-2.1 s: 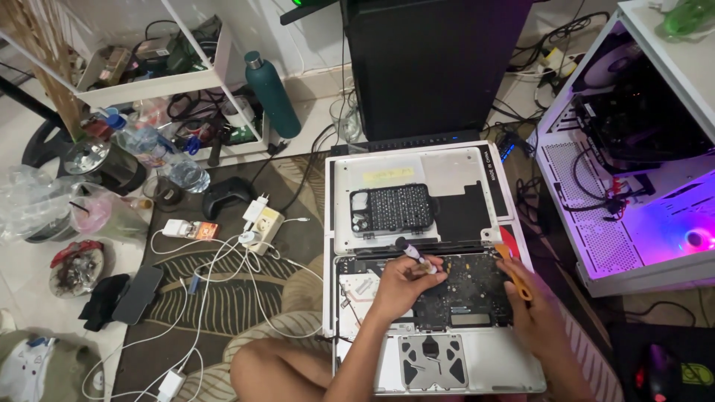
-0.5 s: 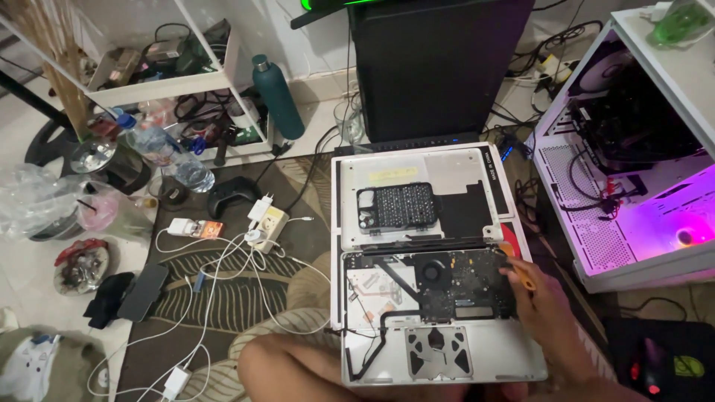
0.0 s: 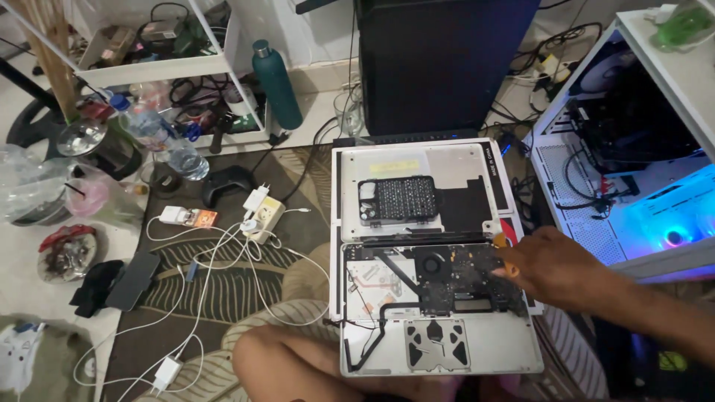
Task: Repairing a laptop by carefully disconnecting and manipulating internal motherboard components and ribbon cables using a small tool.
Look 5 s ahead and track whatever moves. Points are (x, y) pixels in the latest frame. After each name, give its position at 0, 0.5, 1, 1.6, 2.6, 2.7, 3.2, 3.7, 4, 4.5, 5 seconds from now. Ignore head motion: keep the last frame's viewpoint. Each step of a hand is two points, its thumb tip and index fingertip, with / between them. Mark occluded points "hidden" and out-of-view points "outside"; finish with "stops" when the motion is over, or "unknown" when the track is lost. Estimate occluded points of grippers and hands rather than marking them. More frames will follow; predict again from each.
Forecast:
small orange brush: (506, 257) (502, 225) (532, 244) (516, 257) (523, 243) (524, 240) (511, 247) (513, 255) (507, 249) (504, 247) (489, 249)
small silver and black vape device: hidden hidden (414, 215) (409, 212) (428, 229) stops
right hand: (502, 278)/(500, 255) (504, 239)/(493, 225) (537, 248)/(521, 245) (518, 259)/(507, 259) (521, 241)/(510, 247) (523, 239)/(513, 255) (518, 243)/(506, 252) (515, 247)/(509, 263) (507, 251)/(494, 257) (504, 251)/(495, 247) (485, 259)/(479, 245)

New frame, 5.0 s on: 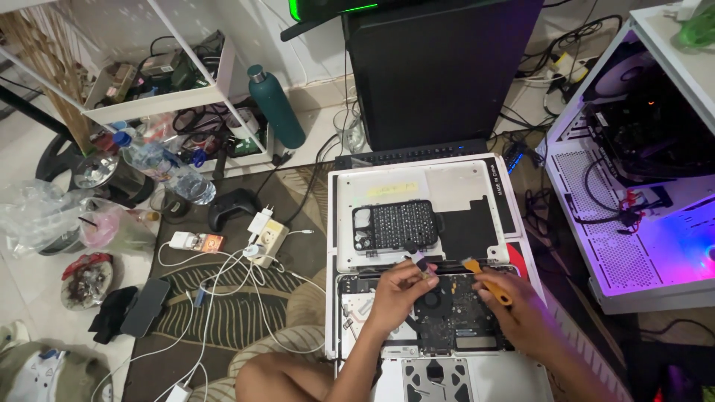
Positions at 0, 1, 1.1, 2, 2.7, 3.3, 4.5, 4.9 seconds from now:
small orange brush: (488, 283) (465, 305) (459, 296) (462, 309) (481, 302) (511, 288) (523, 321) (509, 317)
small silver and black vape device: (419, 260) (403, 253) (403, 255) (407, 256) (395, 254) hidden (312, 394) (406, 261)
left hand: (435, 281)/(433, 286) (423, 271)/(425, 258) (420, 269)/(422, 254) (426, 272)/(427, 256) (404, 260)/(412, 251) unknown
right hand: (483, 293)/(478, 277) (467, 319)/(454, 304) (461, 318)/(447, 293) (464, 310)/(453, 309) (480, 304)/(474, 311) (515, 286)/(504, 299) (522, 316)/(507, 324) (505, 317)/(489, 332)

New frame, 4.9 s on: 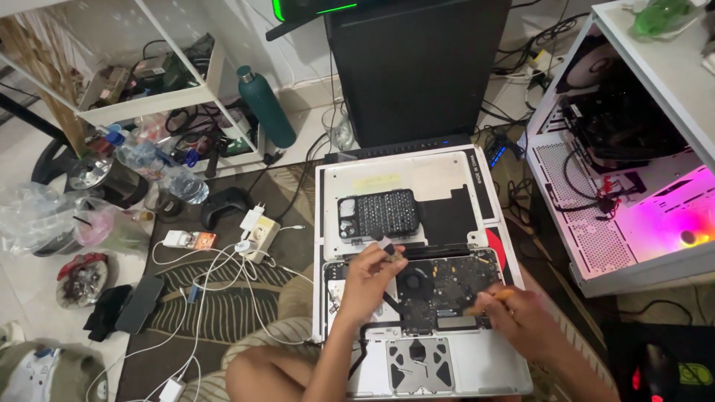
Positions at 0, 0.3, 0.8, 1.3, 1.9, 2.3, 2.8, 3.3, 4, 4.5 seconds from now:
small orange brush: (489, 301) (468, 293) (456, 304) (444, 303) (444, 289) stops
black mouse with red light: (655, 372) (655, 372) hidden hidden hidden (665, 357) (662, 365) stops
left hand: (402, 265)/(405, 258) (400, 268)/(402, 257) (396, 271)/(391, 282) (394, 273)/(394, 274) (397, 262)/(397, 253) (399, 259)/(399, 245) (398, 260)/(398, 247) stops
right hand: (485, 301)/(471, 316) (472, 296)/(459, 305) (461, 309)/(452, 318) (453, 303)/(456, 300) (649, 347)/(677, 350) (642, 353)/(693, 360) (635, 369)/(662, 352) (632, 363)/(658, 353) (637, 363)/(664, 351) (638, 370)/(664, 357)

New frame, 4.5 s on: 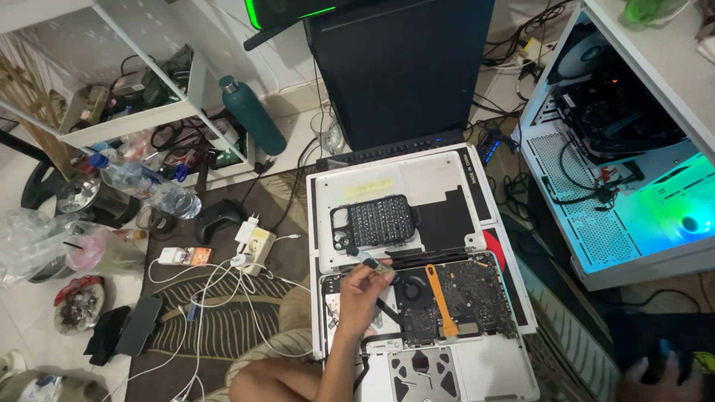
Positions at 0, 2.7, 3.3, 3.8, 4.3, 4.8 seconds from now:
left hand: (391, 278)/(392, 267) (395, 282)/(394, 272) (392, 276)/(389, 282) (391, 275)/(390, 283) (390, 279)/(384, 289) (388, 280)/(389, 281)
right hand: (641, 367)/(667, 353) (605, 277)/(629, 270) (420, 304)/(436, 286) (434, 310)/(438, 304) (437, 312)/(438, 283) (438, 317)/(444, 301)

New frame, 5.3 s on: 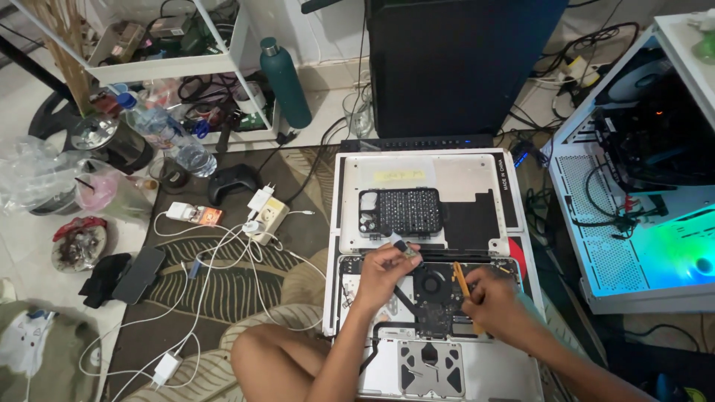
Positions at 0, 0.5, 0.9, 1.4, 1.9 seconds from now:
small orange brush: (468, 299) (456, 300) (450, 298) (453, 284) (452, 278)
left hand: (417, 263)/(408, 273) (413, 258)/(413, 259) (415, 256)/(417, 250) (418, 259)/(411, 267) (417, 260)/(416, 261)
right hand: (467, 307)/(482, 314) (462, 315)/(455, 292) (455, 311)/(450, 291) (457, 299)/(453, 283) (455, 294)/(452, 275)

